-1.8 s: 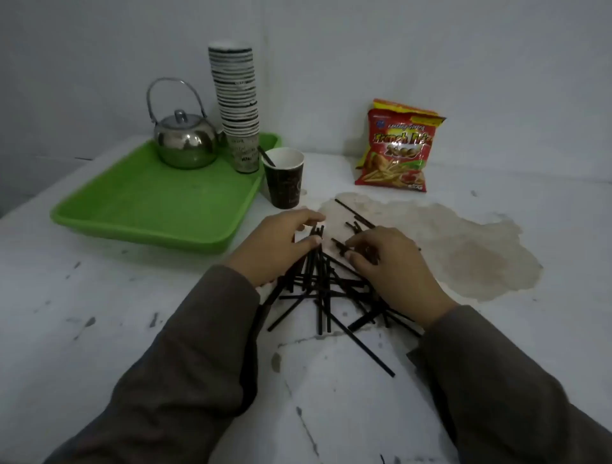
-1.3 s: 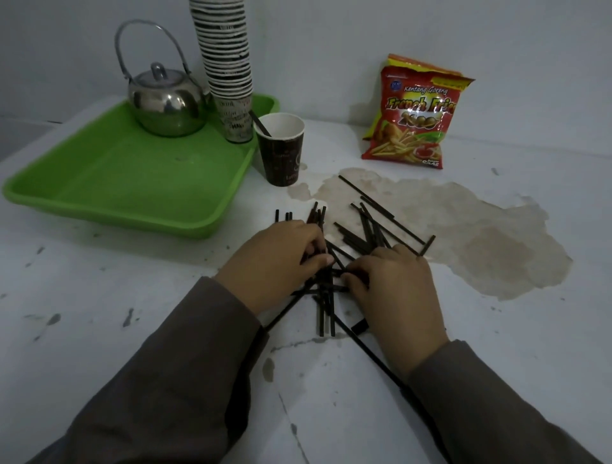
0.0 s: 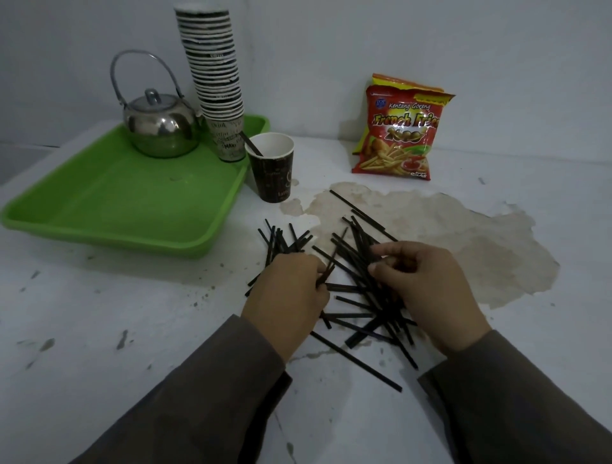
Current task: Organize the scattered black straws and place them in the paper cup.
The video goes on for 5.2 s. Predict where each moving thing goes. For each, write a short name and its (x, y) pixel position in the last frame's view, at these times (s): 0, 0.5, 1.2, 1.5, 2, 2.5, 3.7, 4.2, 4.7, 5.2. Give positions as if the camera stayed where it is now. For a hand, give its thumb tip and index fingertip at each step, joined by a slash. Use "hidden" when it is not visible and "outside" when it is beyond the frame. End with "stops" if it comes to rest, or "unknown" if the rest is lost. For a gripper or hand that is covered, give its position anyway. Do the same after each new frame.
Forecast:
small bunch of black straws: (377, 273) (367, 274) (369, 280) (362, 242) (302, 82) (284, 134) hidden hidden hidden hidden
small bunch of black straws: (323, 277) (317, 253) (311, 248) (306, 219) (245, 77) (268, 134) hidden hidden hidden hidden
small bunch of black straws: hidden hidden hidden hidden hidden hidden (393, 317) (441, 278) (382, 271) (386, 262)
left hand: (326, 272)/(329, 267) (327, 247)/(329, 227) (322, 241)/(322, 216) (312, 206)/(301, 149) (243, 55)/outside (277, 123)/(277, 94) (382, 370)/(388, 357) (390, 371)/(395, 361) (362, 257)/(364, 257) (363, 249)/(362, 236)
right hand: (369, 263)/(365, 251) (353, 276)/(354, 268) (361, 253)/(346, 245) (349, 221)/(334, 224) (310, 57)/(295, 55) (279, 123)/(275, 122) (400, 337)/(388, 324) (433, 255)/(439, 248) (364, 254)/(373, 255) (375, 251)/(384, 262)

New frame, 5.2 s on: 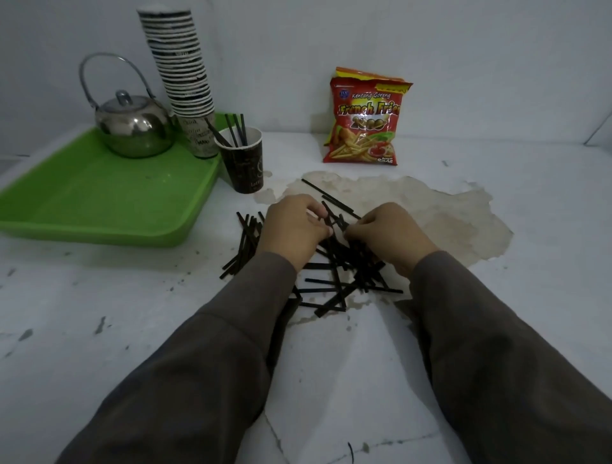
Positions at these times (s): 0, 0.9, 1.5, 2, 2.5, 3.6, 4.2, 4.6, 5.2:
small bunch of black straws: (354, 239) (353, 231) (262, 78) (250, 133) hidden hidden hidden hidden hidden
small bunch of black straws: (327, 226) (302, 216) (215, 66) (240, 134) hidden hidden hidden hidden hidden
flat pair of black straws: (349, 289) (349, 289) hidden hidden hidden (336, 302) (367, 254) (375, 247) (374, 244)
small bunch of black straws: hidden hidden hidden hidden hidden hidden hidden (313, 308) (315, 263)
left hand: (330, 228)/(328, 216) (309, 194)/(316, 183) (204, 40)/(184, 8) (237, 110)/(233, 92) (256, 207)/(265, 194) (304, 275)/(314, 272) (317, 306)/(325, 287) (328, 307)/(334, 307) (312, 263)/(335, 260)
right hand: (343, 229)/(352, 240) (346, 208)/(338, 209) (273, 62)/(273, 62) (256, 107)/(257, 84) (282, 201)/(276, 196) (317, 304)/(307, 295) (346, 229)/(351, 229) (369, 212)/(356, 208) (370, 208)/(361, 205)

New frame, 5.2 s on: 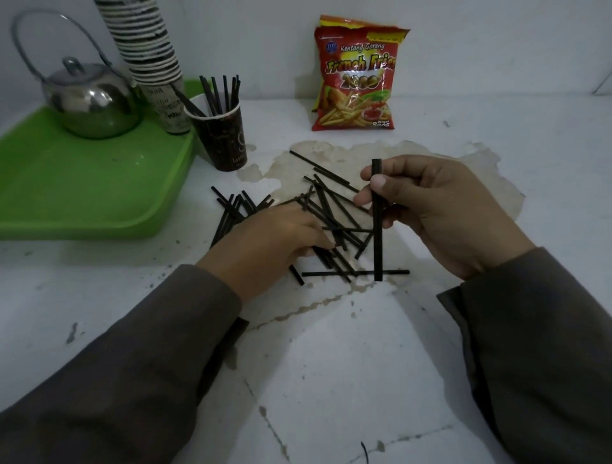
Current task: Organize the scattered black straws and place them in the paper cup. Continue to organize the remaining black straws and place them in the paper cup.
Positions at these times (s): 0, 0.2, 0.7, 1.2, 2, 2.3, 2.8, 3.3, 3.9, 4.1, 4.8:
flat pair of black straws: (378, 220) (375, 222) (382, 179) (370, 157) (243, 12) (219, 42) (219, 103) hidden hidden hidden hidden
small bunch of black straws: (311, 244) (314, 246) (307, 210) (279, 158) outside (173, 31) (210, 105) hidden hidden hidden hidden
small bunch of black straws: hidden hidden hidden hidden hidden hidden hidden hidden (337, 254) (337, 253) (368, 235)
left hand: (307, 244)/(333, 240) (316, 251)/(328, 246) (315, 207)/(324, 194) (285, 151)/(291, 124) outside (175, 21)/outside (207, 97)/(197, 49) (217, 155)/(220, 113) (299, 289)/(303, 254) (296, 301)/(311, 260) (310, 277)/(315, 278)
right hand: (371, 179)/(360, 174) (368, 181)/(358, 177) (417, 143)/(403, 139) (408, 132)/(400, 128) outside outside (221, 74)/(195, 36) (284, 125)/(263, 114) (324, 247)/(320, 235) (325, 246)/(317, 226) (356, 224)/(354, 228)

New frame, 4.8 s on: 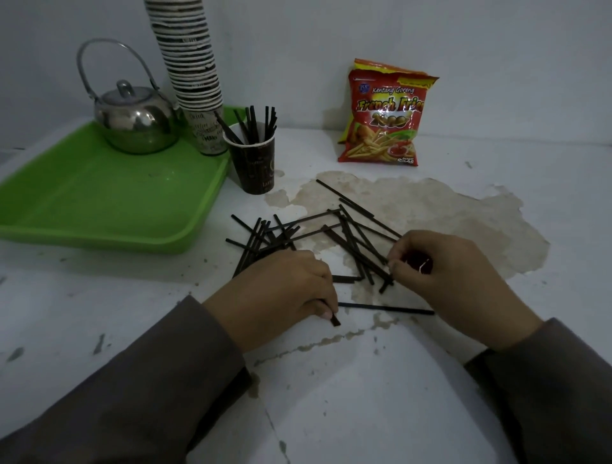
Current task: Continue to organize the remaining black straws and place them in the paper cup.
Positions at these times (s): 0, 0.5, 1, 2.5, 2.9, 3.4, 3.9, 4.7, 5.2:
small bunch of black straws: (397, 273) (387, 293) (371, 302) (271, 81) (253, 127) hidden hidden hidden hidden
small bunch of black straws: (318, 301) (309, 278) (314, 291) (211, 77) (245, 131) hidden hidden hidden hidden
pair of black straws: hidden hidden hidden hidden hidden hidden (258, 261) (309, 189) (319, 193)
left hand: (334, 308)/(338, 310) (317, 271)/(328, 269) (322, 296)/(330, 295) (208, 59)/outside (241, 117)/(248, 99) (251, 218)/(261, 212) (244, 227)/(254, 224) (280, 250)/(262, 240) (270, 253)/(275, 249)
right hand: (384, 259)/(383, 265) (390, 290)/(372, 287) (350, 286)/(345, 282) (277, 66)/(275, 48) (259, 107)/(251, 98) (282, 226)/(272, 222) (261, 275)/(254, 271) (310, 200)/(299, 185) (317, 199)/(307, 193)

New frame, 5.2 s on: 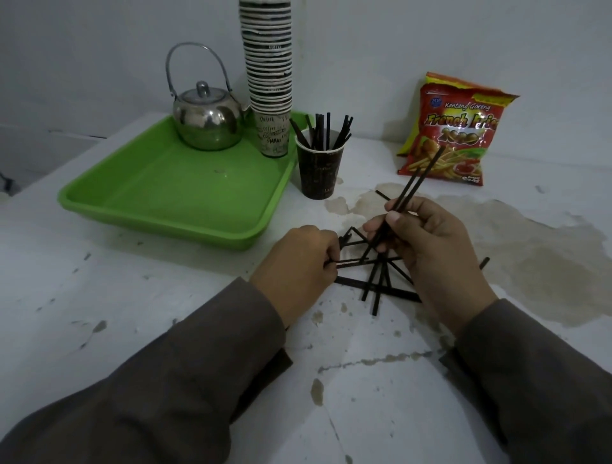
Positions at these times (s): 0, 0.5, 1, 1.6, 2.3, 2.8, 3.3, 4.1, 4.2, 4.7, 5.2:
pair of black straws: (400, 206) (406, 205) (409, 202) (420, 176) (350, 75) (338, 120) (332, 135) hidden hidden hidden hidden
pair of black straws: (327, 262) (323, 258) (324, 265) (340, 197) (313, 73) (321, 106) (317, 121) hidden hidden hidden hidden
small bunch of black straws: hidden hidden hidden hidden hidden hidden hidden hidden hidden (398, 268) (377, 240)
small bunch of black straws: hidden hidden hidden hidden hidden hidden hidden (465, 285) (462, 289) (457, 295) (495, 293)
left hand: (332, 259)/(338, 256) (331, 268)/(337, 256) (337, 268)/(345, 255) (344, 203)/(350, 188) (321, 82)/(320, 77) (328, 106)/(321, 118) (306, 73)/(312, 57) (383, 276)/(423, 260) (376, 276)/(416, 265) (399, 268)/(408, 269) (383, 238)/(391, 234)
right hand: (392, 211)/(384, 204) (399, 205)/(388, 196) (399, 201)/(398, 191) (411, 168)/(403, 172) (339, 88)/(346, 75) (329, 120)/(336, 102) (349, 93)/(341, 75) (473, 285)/(452, 269) (464, 289)/(442, 276) (456, 298)/(443, 292) (490, 285)/(493, 298)

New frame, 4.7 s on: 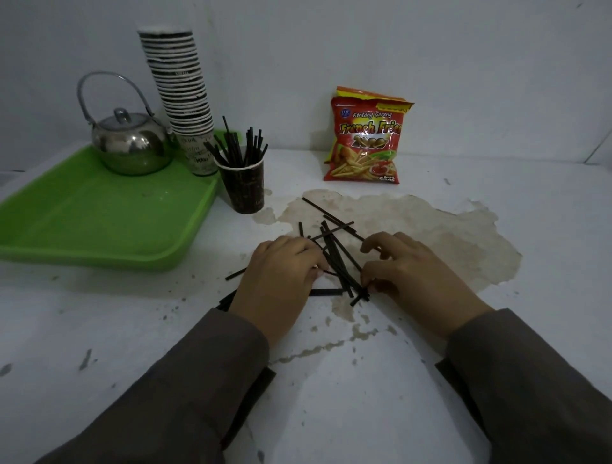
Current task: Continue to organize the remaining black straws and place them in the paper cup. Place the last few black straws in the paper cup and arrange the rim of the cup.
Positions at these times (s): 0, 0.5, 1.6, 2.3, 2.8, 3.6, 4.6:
small bunch of black straws: (316, 268) (287, 244) (284, 250) (283, 237) (204, 106) (228, 142) (223, 154)
small bunch of black straws: (369, 285) (391, 279) (328, 247) (330, 244) (279, 112) (241, 145) (236, 153)
left hand: (316, 268)/(325, 267) (293, 242)/(299, 237) (288, 237)/(290, 214) (287, 223)/(287, 212) (213, 107)/(211, 90) (227, 117)/(230, 95) (269, 229)/(277, 226)
right hand: (368, 288)/(358, 284) (390, 272)/(387, 283) (330, 245)/(328, 247) (312, 206)/(289, 225) (279, 79)/(275, 85) (240, 125)/(240, 102) (309, 242)/(296, 236)

